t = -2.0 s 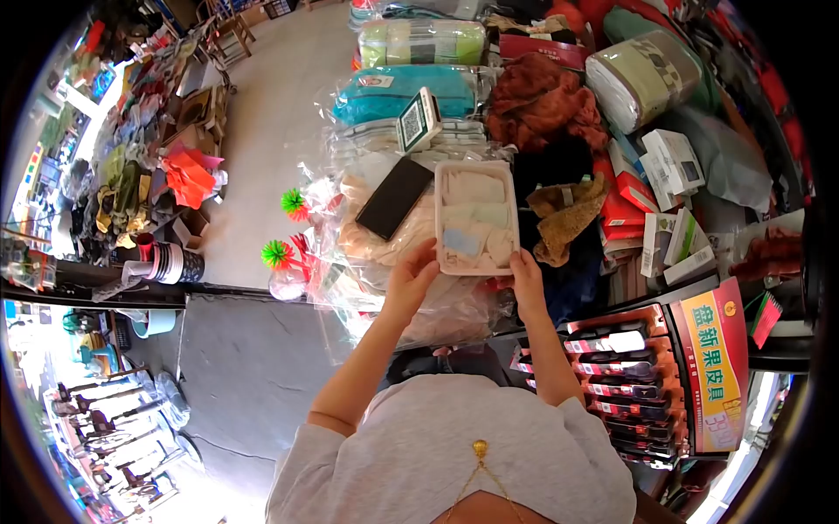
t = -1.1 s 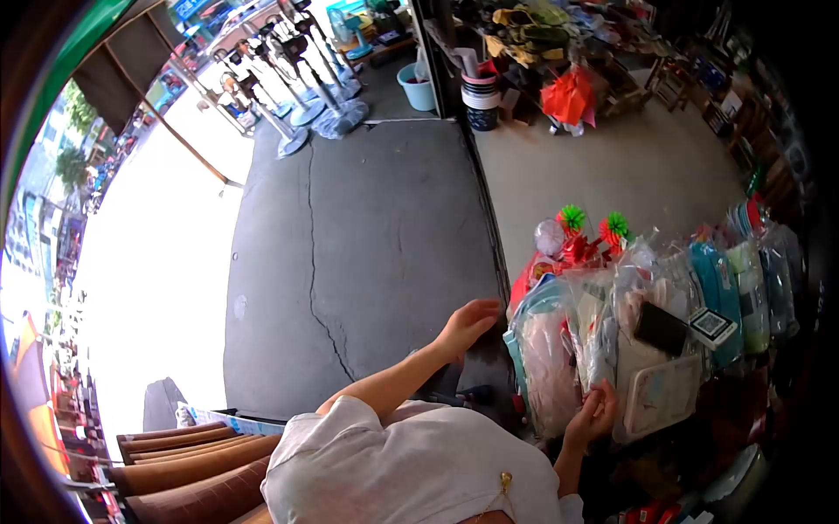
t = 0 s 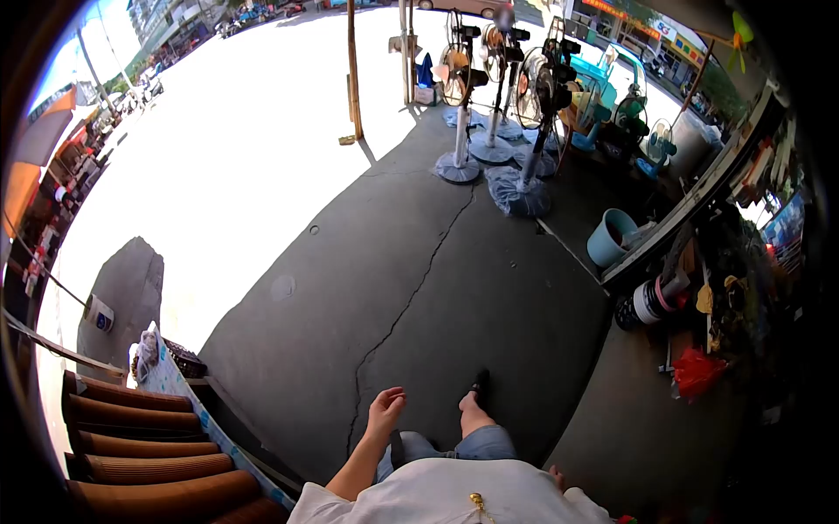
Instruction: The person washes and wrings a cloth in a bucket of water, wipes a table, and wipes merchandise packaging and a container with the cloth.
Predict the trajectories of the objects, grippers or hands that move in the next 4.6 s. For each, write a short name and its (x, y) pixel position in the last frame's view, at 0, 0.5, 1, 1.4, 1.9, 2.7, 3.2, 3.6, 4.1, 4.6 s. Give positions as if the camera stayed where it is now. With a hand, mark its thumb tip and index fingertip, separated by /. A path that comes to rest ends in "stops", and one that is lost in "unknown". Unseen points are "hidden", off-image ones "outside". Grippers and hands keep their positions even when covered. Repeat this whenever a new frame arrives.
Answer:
left hand: (401, 397)/(401, 389) (412, 272)/(411, 269) (350, 152)/(355, 157) (366, 111)/(364, 113) (388, 90)/(389, 89) (490, 168)/(494, 172) (589, 311)/(590, 314) (596, 442)/(598, 445) (610, 520)/(610, 521) outside
right hand: (550, 458)/(540, 470) (514, 239)/(514, 244) (482, 232)/(486, 238) (458, 158)/(460, 162) (452, 154)/(451, 158) (412, 281)/(410, 282) (398, 320)/(400, 317) (431, 444)/(431, 441) outside unknown

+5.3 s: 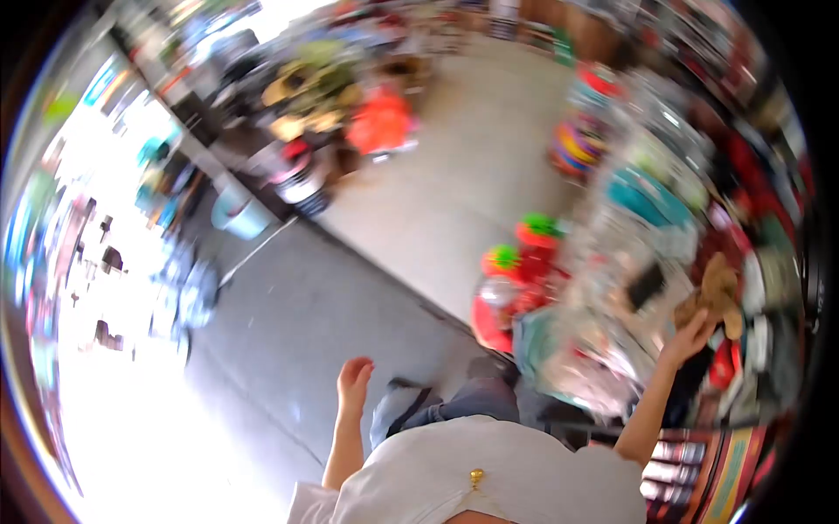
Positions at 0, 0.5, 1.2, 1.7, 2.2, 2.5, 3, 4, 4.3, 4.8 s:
brown fuzzy cloth: (713, 296) (300, 304) (172, 243) (174, 220) (200, 207) (206, 214) (214, 207) (247, 224) (259, 224) (252, 219)
red plastic water scoop: (234, 211) (234, 211) (234, 211) (234, 211) (234, 211) (243, 219) (241, 197) (253, 213) stops
left hand: (368, 367)/(368, 361) (237, 378)/(237, 374) (178, 305)/(178, 304) (180, 231)/(182, 227) (194, 212)/(196, 207) (200, 218)/(205, 214) (209, 211)/(216, 204) (246, 217)/(248, 213) (254, 218)/(255, 219) (249, 206)/(254, 212)
right hand: (705, 314)/(708, 303) (294, 247)/(298, 262) (169, 229)/(173, 235) (165, 203)/(166, 207) (226, 208)/(233, 209) (246, 221)/(252, 226) (248, 204)/(249, 192) (241, 201)/(243, 198) (257, 225)/(261, 221) (251, 213)/(257, 210)

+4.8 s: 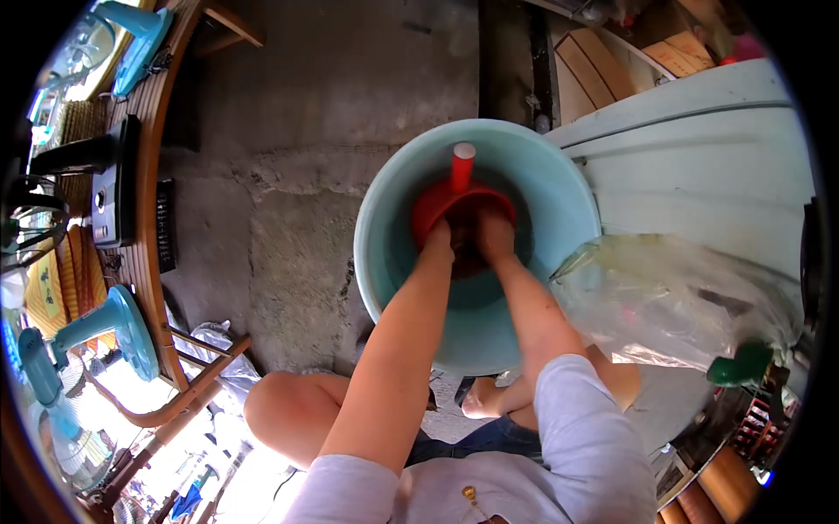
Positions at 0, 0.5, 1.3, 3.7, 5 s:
brown fuzzy cloth: (465, 245) (450, 260) (456, 262) (455, 256) (460, 303)
left hand: (445, 206)/(455, 216) (433, 219)/(429, 220) (436, 214)/(468, 213) (427, 234)/(446, 240) (444, 253)/(470, 263)
right hand: (462, 230)/(466, 211) (441, 239)/(442, 225) (436, 303)/(442, 280) (449, 232)/(448, 236) (477, 374)/(487, 365)

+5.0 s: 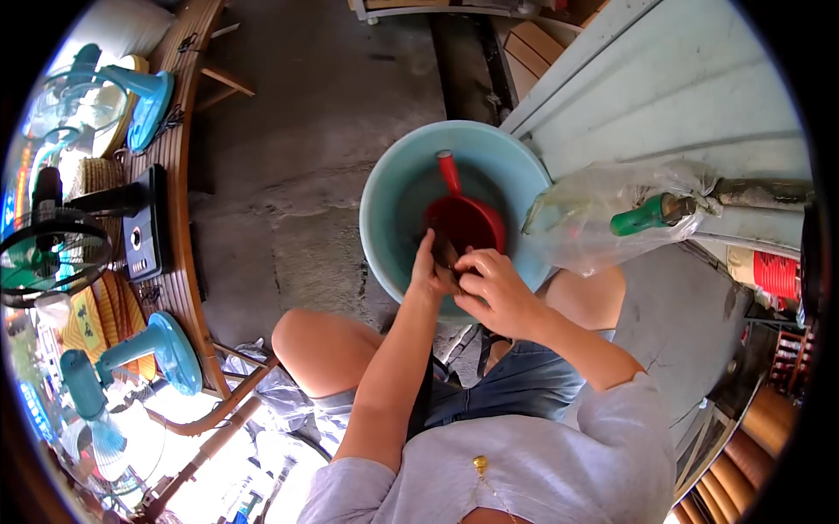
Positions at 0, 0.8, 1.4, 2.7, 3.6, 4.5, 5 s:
brown fuzzy cloth: (446, 259) (452, 247) (436, 223) (443, 253) (453, 238) (479, 368) outside
left hand: (431, 230)/(454, 235) (411, 257)/(473, 224) (462, 254)/(436, 230) (478, 260)/(472, 254) (458, 246)/(441, 235) (503, 381)/(463, 357) unknown
right hand: (461, 301)/(468, 292) (484, 211)/(453, 200) (415, 215)/(423, 206) (430, 244)/(446, 237) (443, 192)/(445, 214) (457, 287)/(466, 333) unknown

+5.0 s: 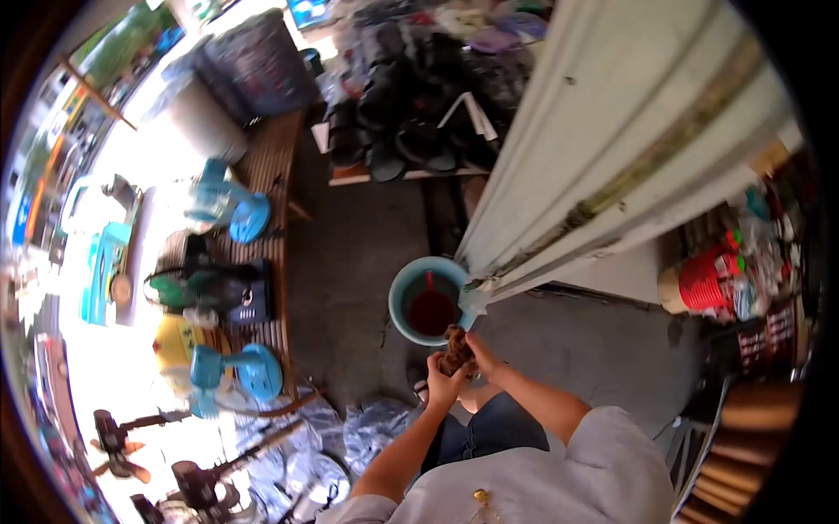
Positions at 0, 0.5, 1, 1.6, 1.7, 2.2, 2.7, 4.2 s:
brown fuzzy cloth: (455, 351) (600, 407) (713, 415) (751, 361) (755, 358) (784, 364) (777, 363) (783, 268)
left hand: (466, 365)/(441, 353) (544, 409)/(533, 388) (677, 385)/(679, 367) (747, 358)/(746, 355) (753, 356)/(754, 352) (787, 354)/(787, 351) (781, 344)/(778, 344) (785, 265)/(784, 253)
right hand: (468, 332)/(458, 336) (603, 406)/(597, 400) (712, 415)/(703, 415) (757, 372)/(754, 372) (758, 373)/(756, 373) (784, 365)/(783, 357) (779, 366)/(777, 360) unknown

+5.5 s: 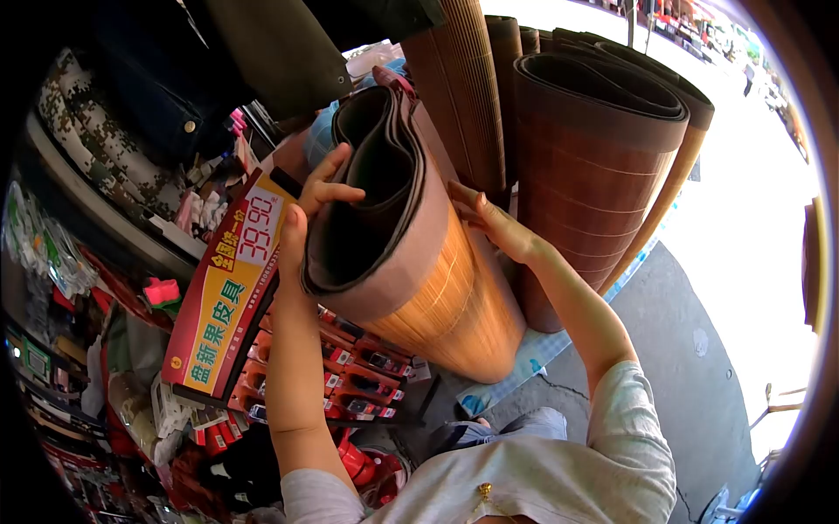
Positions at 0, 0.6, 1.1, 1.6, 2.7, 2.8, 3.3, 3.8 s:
rolled golden bamboo mat with brown trim: (419, 255) (410, 276) (462, 237) (511, 218) (489, 242) (489, 237) (513, 221) (533, 203)
left hand: (279, 205)/(357, 184) (437, 155)/(471, 115) (494, 99)/(490, 96) (496, 41)/(491, 32) (429, 281)/(438, 276) (429, 278)/(437, 273) (420, 244)/(425, 240) (433, 324)/(436, 321)
right hand: (483, 194)/(452, 189) (515, 251)/(492, 213) (537, 159)/(511, 152) (541, 295)/(573, 224) (570, 286)/(586, 239) (569, 286)/(600, 244) (558, 343)/(557, 337) (484, 365)/(468, 347)

